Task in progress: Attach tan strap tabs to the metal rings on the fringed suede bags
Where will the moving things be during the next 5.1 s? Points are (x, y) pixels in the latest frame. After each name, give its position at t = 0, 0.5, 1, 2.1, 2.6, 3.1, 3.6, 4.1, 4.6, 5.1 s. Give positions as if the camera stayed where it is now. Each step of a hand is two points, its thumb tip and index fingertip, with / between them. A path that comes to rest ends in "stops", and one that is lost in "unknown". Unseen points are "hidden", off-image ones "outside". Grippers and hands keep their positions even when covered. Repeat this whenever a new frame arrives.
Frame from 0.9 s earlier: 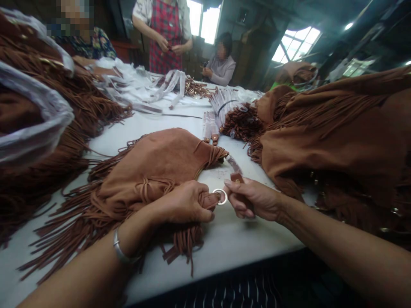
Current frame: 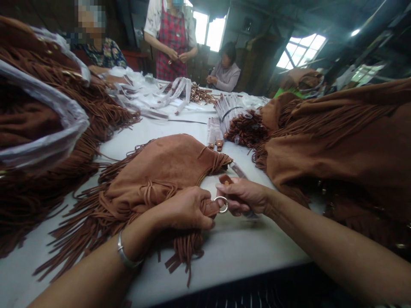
brown fringed suede bag: (157, 178) (161, 176) (169, 166) (173, 169) (173, 171) (170, 170) (167, 170) (166, 170) (164, 170) (166, 173)
plastic-wrapped tan strap: (240, 173) (245, 173) (251, 169) (251, 173) (253, 177) (252, 177) (248, 176) (244, 171) (244, 171) (247, 175)
left hand: (209, 222)/(205, 212) (210, 220)/(209, 210) (218, 186)/(208, 191) (226, 201)/(216, 199) (224, 211)/(218, 207) (221, 211)/(216, 208) (219, 211)/(215, 206) (218, 207)/(214, 202) (220, 210)/(210, 207) (222, 234)/(217, 221)
right hand: (216, 186)/(224, 197) (221, 198)/(228, 202) (218, 177)/(217, 182) (238, 203)/(238, 210) (241, 223)/(246, 227) (236, 221)/(243, 225) (231, 216)/(239, 222) (225, 202)/(234, 211) (226, 202)/(236, 211) (231, 219)/(233, 221)

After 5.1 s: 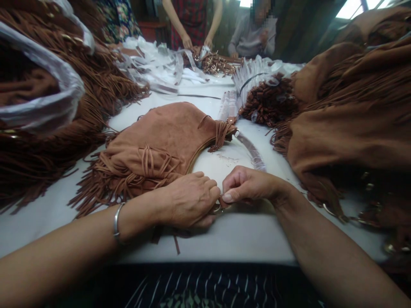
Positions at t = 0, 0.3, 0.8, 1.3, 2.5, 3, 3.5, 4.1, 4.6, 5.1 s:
plastic-wrapped tan strap: (254, 154) (253, 151) (255, 154) (274, 150) hidden hidden hidden hidden hidden hidden
brown fringed suede bag: hidden hidden hidden hidden hidden outside outside hidden hidden (164, 137)
left hand: (216, 215)/(213, 202) (219, 202)/(209, 193) (215, 207)/(211, 198) (209, 215)/(210, 194) unknown
right hand: (225, 201)/(230, 204) (226, 194)/(238, 200) (229, 201)/(233, 205) (248, 190)/(245, 193) unknown

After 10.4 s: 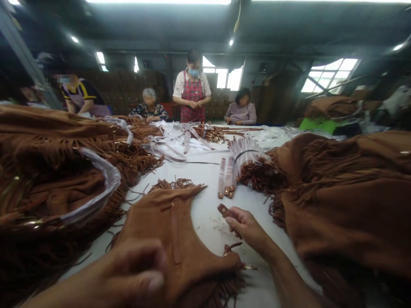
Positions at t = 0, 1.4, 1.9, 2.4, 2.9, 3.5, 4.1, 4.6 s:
brown fringed suede bag: (167, 240) (170, 230) (171, 231) (165, 271) (164, 250) (162, 266) (162, 270) (160, 274)
plastic-wrapped tan strap: (231, 222) (227, 236) (240, 233) (243, 249) (232, 235) (233, 244) stops
left hand: (164, 257)/(161, 257) (202, 189)/(200, 186) (209, 189)/(201, 183) (214, 222)/(209, 217) (211, 217)/(208, 212) (212, 221)/(205, 219) (212, 225)/(211, 220) (213, 234)/(209, 228)
right hand: (226, 218)/(228, 221) (218, 230)/(218, 227) (225, 218)/(226, 219) (220, 216)/(219, 219) (217, 214)/(219, 216) (216, 217)/(216, 222) (214, 236)/(219, 242) (214, 226)/(221, 235)

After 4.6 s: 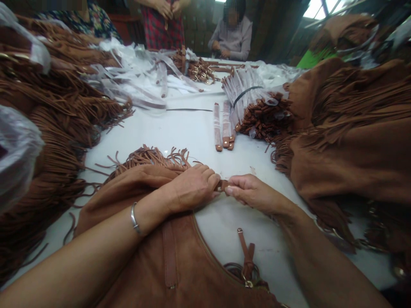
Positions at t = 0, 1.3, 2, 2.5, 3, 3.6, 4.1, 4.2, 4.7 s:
plastic-wrapped tan strap: (254, 204) (254, 205) (250, 205) (248, 203) (246, 204) (240, 199) (245, 198) (246, 198) (254, 212)
left hand: (221, 193)/(215, 186) (215, 184)/(212, 182) (210, 185)/(208, 185) (214, 191)/(209, 184) (212, 188)/(208, 183) (210, 187)/(205, 185) (217, 190)/(208, 184) (215, 190)/(207, 184) (217, 204)/(213, 198)
right hand: (226, 187)/(233, 194) (223, 197)/(231, 203) (219, 196)/(225, 200) (221, 195)/(224, 200) (221, 197)/(224, 203) (217, 191)/(216, 195) (222, 191)/(227, 200) (221, 189)/(230, 199) (226, 196)/(226, 201)

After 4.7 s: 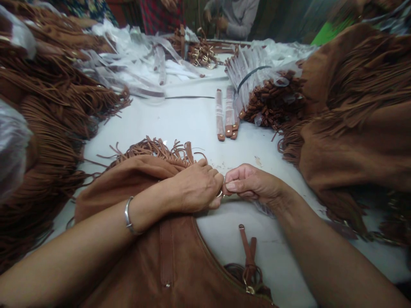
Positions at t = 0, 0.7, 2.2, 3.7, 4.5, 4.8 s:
brown fringed suede bag: (162, 244) (160, 239) (172, 260) (157, 248) (151, 254) (136, 220)
plastic-wrapped tan strap: (258, 204) (266, 203) (286, 219) (274, 203) (269, 182) (270, 179)
left hand: (219, 195)/(214, 189) (223, 201)/(222, 195) (233, 175)/(220, 183) (241, 202)/(235, 196) (254, 255)/(240, 245) (233, 223)/(216, 224)
right hand: (227, 187)/(228, 192) (234, 189)/(237, 194) (267, 192)/(269, 191) outside/(211, 296) (266, 189)/(258, 202) (257, 191)/(253, 208)

